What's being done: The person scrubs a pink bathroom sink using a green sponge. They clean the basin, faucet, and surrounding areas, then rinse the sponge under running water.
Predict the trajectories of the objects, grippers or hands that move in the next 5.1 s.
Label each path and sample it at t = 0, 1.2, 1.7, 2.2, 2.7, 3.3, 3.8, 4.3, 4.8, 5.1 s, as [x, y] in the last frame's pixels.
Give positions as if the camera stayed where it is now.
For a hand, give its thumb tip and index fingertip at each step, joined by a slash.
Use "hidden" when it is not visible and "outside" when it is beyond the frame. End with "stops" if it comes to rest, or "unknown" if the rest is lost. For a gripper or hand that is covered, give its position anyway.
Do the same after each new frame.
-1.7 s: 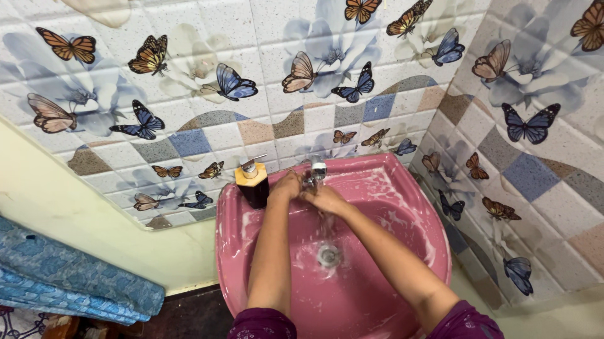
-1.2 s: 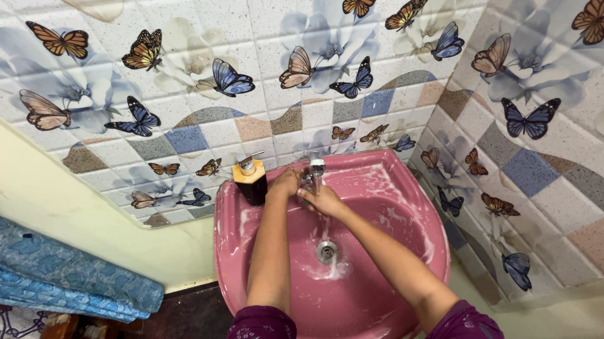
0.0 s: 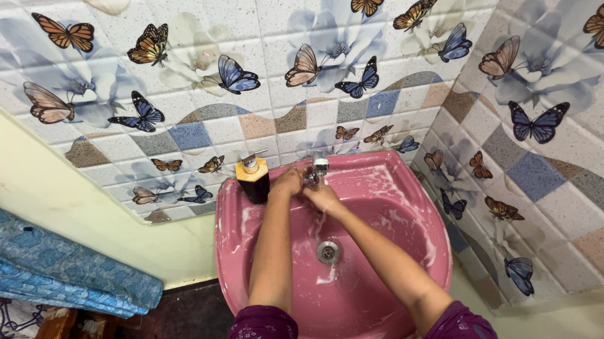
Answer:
green sponge: hidden hidden hidden hidden [345, 206] [361, 188] [363, 139] [337, 161] [351, 160] [382, 154]
left hand: [302, 171]/[297, 172] [307, 173]/[295, 173] [301, 184]/[295, 172] [294, 183]/[302, 170] [272, 209]/[280, 190] [267, 237]/[259, 210] [271, 236]/[261, 206] stops
right hand: [304, 191]/[306, 198] [307, 186]/[312, 195] [313, 193]/[326, 204] [327, 200]/[341, 210] [349, 202]/[342, 198] [356, 186]/[357, 178] [359, 143]/[368, 139] [336, 185]/[333, 162] [334, 186]/[347, 153] [354, 178]/[374, 149]

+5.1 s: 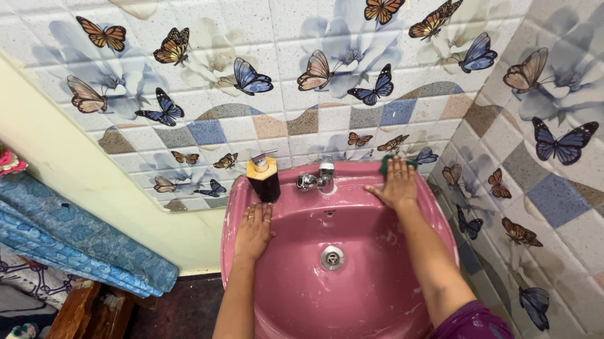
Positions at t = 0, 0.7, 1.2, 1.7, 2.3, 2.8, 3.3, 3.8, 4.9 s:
green sponge: [395, 165] [398, 181] [389, 199] [392, 195] [368, 177] [338, 179] [327, 203] [337, 200] [394, 187]
right hand: [364, 186]/[388, 158] [369, 208]/[393, 178] [402, 206]/[395, 195] [370, 205]/[394, 190] [338, 184]/[371, 174] [336, 194]/[338, 177] [334, 209]/[326, 201] [352, 202]/[345, 195] [376, 196]/[403, 181]

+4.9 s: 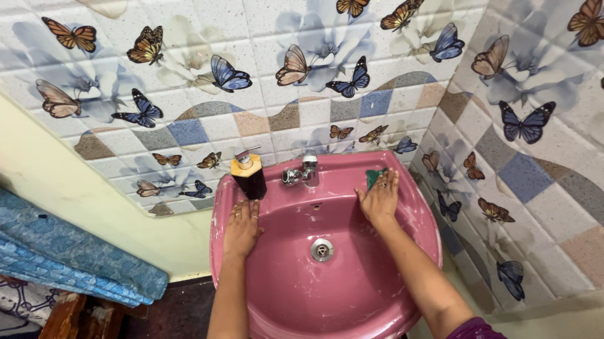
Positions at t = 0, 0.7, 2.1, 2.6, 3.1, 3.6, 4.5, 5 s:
green sponge: [376, 178] [394, 151] [417, 205] [418, 224] [410, 206] [404, 217] [409, 220] [418, 249]
left hand: [263, 229]/[255, 200] [262, 230]/[253, 201] [248, 233]/[251, 213] [248, 259]/[247, 234] [251, 273]/[249, 246] [248, 271]/[247, 249] [249, 271]/[248, 249] [252, 276]/[253, 252]
right hand: [359, 187]/[383, 172] [387, 152]/[401, 151] [401, 214]/[422, 199] [410, 235]/[432, 217] [415, 207]/[420, 197] [412, 221]/[404, 212] [419, 229]/[408, 217] [418, 265]/[415, 249]

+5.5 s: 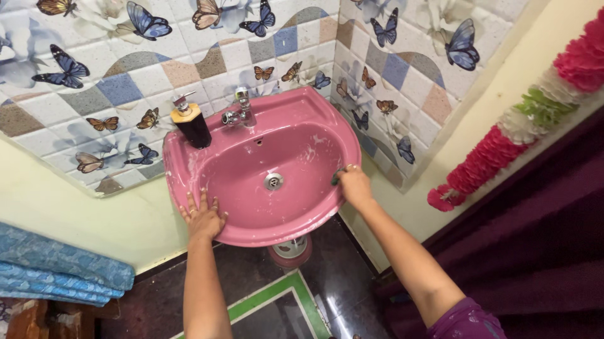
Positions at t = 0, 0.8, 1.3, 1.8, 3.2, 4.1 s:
green sponge: [337, 178] [349, 164] [347, 165] [345, 184] [309, 219] [244, 221]
left hand: [226, 214]/[216, 198] [228, 215]/[217, 200] [227, 215]/[217, 200] [230, 215]/[220, 201] [233, 214]/[223, 200] [232, 205]/[230, 189]
right hand: [340, 182]/[336, 180] [353, 164]/[347, 150] [360, 174]/[341, 166] [353, 194]/[340, 177] [307, 231]/[308, 212] [241, 224]/[247, 214]

